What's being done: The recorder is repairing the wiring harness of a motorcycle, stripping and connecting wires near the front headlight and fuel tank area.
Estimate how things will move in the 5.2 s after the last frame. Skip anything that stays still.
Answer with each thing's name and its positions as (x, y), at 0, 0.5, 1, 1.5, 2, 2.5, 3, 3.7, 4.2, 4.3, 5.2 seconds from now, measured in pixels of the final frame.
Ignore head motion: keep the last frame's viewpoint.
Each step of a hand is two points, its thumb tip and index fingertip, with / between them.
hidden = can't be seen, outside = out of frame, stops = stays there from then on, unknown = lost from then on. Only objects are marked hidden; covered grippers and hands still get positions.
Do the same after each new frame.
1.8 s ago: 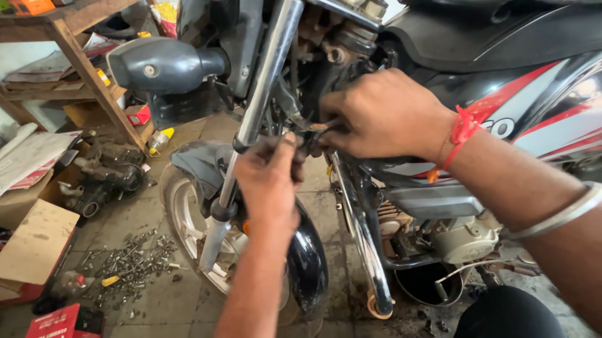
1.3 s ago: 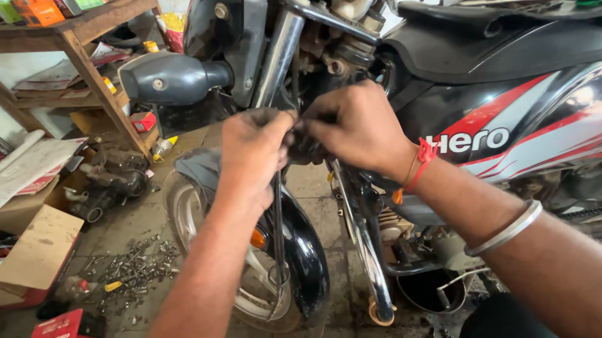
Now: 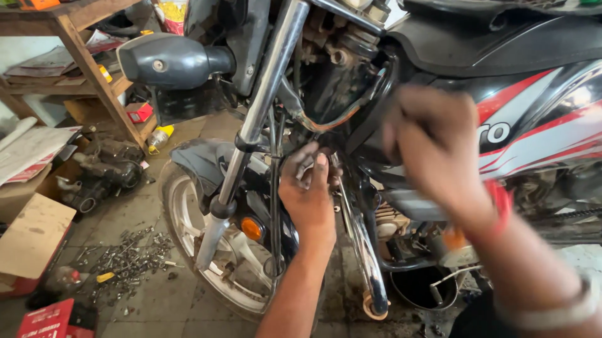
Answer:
multicolored wiring harness bundle: (331, 123) (334, 129) (337, 129) (324, 129) (331, 109) (336, 112) (337, 103) (335, 119) (334, 112) (332, 115) (340, 98)
left hand: (322, 157)/(316, 147) (323, 141)/(325, 140) (323, 146)/(321, 143) (312, 142)/(318, 148) (320, 139)/(326, 145) (321, 134)/(321, 132) (321, 136)/(324, 136) (296, 122)/(309, 96) (296, 99)/(301, 105) (299, 94)/(302, 104) (296, 95)/(310, 85)
right hand: (396, 136)/(390, 146) (388, 287)/(393, 285) (397, 198)/(394, 177) (346, 124)/(356, 115) (355, 79)/(360, 80) (354, 81)/(356, 81) (361, 66)/(362, 69) (351, 132)/(359, 106) (355, 114)/(363, 96) (356, 118)/(362, 101) (358, 103)/(366, 94)

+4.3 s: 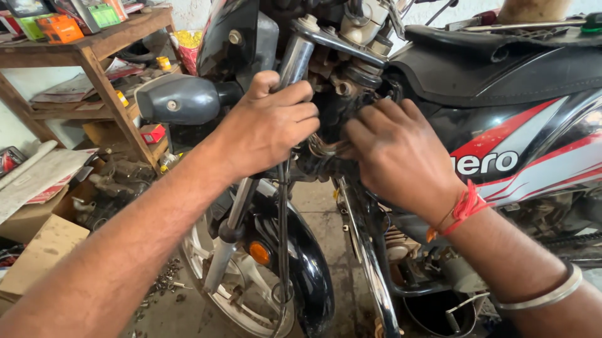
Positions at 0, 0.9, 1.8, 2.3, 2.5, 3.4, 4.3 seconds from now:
multicolored wiring harness bundle: (329, 146) (336, 131) (339, 120) (340, 123) (340, 129) (340, 136) (341, 141)
left hand: (299, 125)/(302, 135) (296, 127)/(309, 118) (329, 149)/(331, 140) (318, 150)/(323, 149) (314, 150)/(314, 153) (314, 150)/(316, 155) (318, 153)/(312, 144)
right hand: (352, 150)/(357, 135) (354, 136)/(362, 129) (351, 105)/(357, 96) (352, 109)/(356, 99) (353, 115)/(355, 105) (354, 118)/(353, 114) (355, 130)/(356, 122)

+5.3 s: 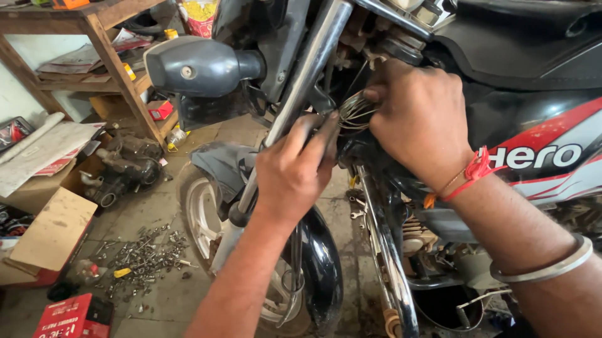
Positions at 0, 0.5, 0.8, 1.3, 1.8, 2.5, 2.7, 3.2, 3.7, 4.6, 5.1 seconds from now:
multicolored wiring harness bundle: (356, 110) (352, 112) (349, 114) (348, 124) (352, 130) (345, 132) (342, 131) (344, 127) (341, 131) (344, 136) (347, 137)
left hand: (329, 138)/(335, 118) (310, 142)/(312, 121) (310, 137)/(302, 131) (306, 138)/(297, 136) (330, 140)/(321, 122) (317, 134)/(320, 124) (318, 134)/(315, 123) (322, 120)/(313, 126) (313, 135)/(311, 133) (324, 131)/(319, 134) (327, 142)/(323, 139)
right hand: (376, 87)/(379, 91) (374, 87)/(374, 90) (374, 90)/(373, 92) (370, 105)/(373, 105) (380, 126)/(377, 118) (373, 147)/(377, 122) (373, 151)/(372, 121) (375, 147)/(376, 120) (374, 147)/(378, 120) (373, 154)/(380, 127) (381, 150)/(380, 126)

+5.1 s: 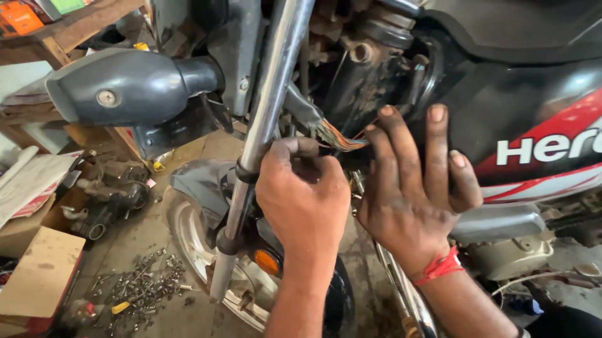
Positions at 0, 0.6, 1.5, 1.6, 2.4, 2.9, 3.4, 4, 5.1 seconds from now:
multicolored wiring harness bundle: (343, 142) (347, 142) (355, 119) (356, 113) (362, 100) (371, 95) (368, 97) (367, 101) (363, 106)
left hand: (320, 151)/(315, 147) (316, 140)/(317, 147) (312, 152)/(310, 154) (316, 152)/(312, 151) (365, 154)/(348, 125) (335, 127)/(348, 126) (350, 129)/(343, 123) (354, 126)/(346, 121) (365, 155)/(354, 153)
right hand: (386, 153)/(381, 124) (390, 160)/(382, 126) (379, 90)/(397, 86) (383, 82)/(394, 79) (380, 59)/(391, 53) (391, 56)/(393, 49) (386, 56)/(395, 46) (381, 59)/(389, 44) (381, 62)/(391, 48)

